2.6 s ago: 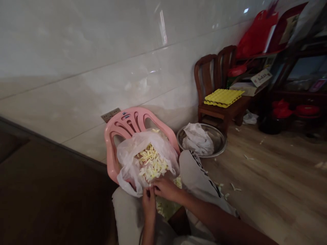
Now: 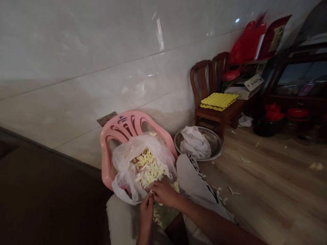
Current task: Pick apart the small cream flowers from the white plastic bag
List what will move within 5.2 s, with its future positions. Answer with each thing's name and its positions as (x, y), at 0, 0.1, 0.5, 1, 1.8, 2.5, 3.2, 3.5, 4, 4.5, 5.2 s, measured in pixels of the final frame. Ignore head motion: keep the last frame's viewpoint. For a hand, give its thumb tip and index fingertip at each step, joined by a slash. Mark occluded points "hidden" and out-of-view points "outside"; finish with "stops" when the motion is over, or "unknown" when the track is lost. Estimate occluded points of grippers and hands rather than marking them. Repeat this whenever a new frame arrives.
left hand: (153, 194)/(153, 192) (153, 194)/(154, 192) (153, 194)/(153, 191) (146, 194)/(147, 192) (149, 191)/(152, 194) (149, 191)/(152, 194) (153, 194)/(154, 200) (152, 194)/(151, 204) (141, 195)/(144, 203) (151, 193)/(150, 194) (146, 191)/(148, 194)

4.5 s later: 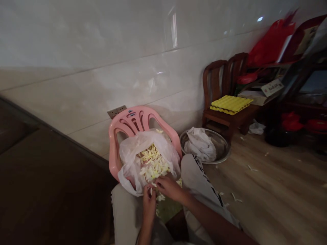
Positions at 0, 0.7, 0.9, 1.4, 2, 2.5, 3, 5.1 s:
right hand: (158, 185)/(156, 187) (153, 185)/(151, 188) (153, 185)/(152, 187) (153, 185)/(155, 188) (152, 186)/(154, 187) (152, 186)/(153, 188) (153, 186)/(152, 188) (164, 176)/(162, 176)

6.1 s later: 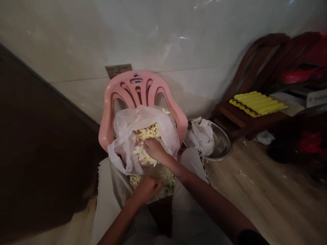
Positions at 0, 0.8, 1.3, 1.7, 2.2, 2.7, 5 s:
left hand: (164, 183)/(162, 191) (177, 189)/(177, 188) (178, 181)/(180, 176) unknown
right hand: (145, 144)/(143, 145) (140, 136)/(139, 133) (140, 135)/(140, 138) (148, 144)/(148, 147) (160, 168)/(155, 167) unknown

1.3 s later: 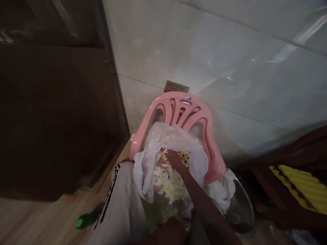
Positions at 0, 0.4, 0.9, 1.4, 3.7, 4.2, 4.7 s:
right hand: (166, 153)/(165, 156) (178, 173)/(176, 176) (186, 214)/(179, 209) unknown

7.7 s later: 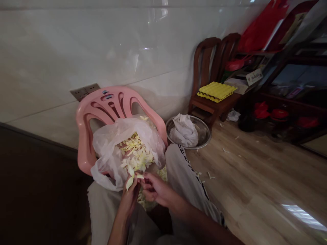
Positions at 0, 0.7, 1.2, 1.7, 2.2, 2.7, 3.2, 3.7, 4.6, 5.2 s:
small cream flower: (133, 178) (134, 175) (140, 178) (136, 178) (136, 176) (138, 172) (141, 174) (143, 174) (140, 175) (147, 179)
left hand: (138, 175)/(139, 174) (138, 173)/(141, 172) (147, 179)/(145, 176) (142, 176)/(143, 174) (140, 174)/(142, 175) (141, 173)/(144, 176) (144, 173)/(145, 178) (148, 177)/(148, 184) (145, 175)/(145, 178) (148, 180)/(151, 178)
right hand: (143, 177)/(146, 182) (140, 178)/(145, 180) (146, 169)/(149, 181) (141, 176)/(145, 184) (143, 171)/(143, 181) (143, 172)/(141, 177) (145, 175)/(143, 172) (148, 173)/(145, 174) (148, 173)/(148, 177) (149, 170)/(152, 179)

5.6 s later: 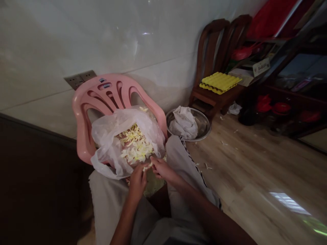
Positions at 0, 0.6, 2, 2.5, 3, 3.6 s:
small cream flower: (147, 167) (144, 164) (143, 164) (148, 173) (148, 176) (147, 177)
left hand: (146, 169)/(150, 165) (146, 164)/(145, 165) (141, 164)/(144, 162) (148, 167)/(149, 163) (148, 170)/(149, 175) (147, 169)/(149, 174)

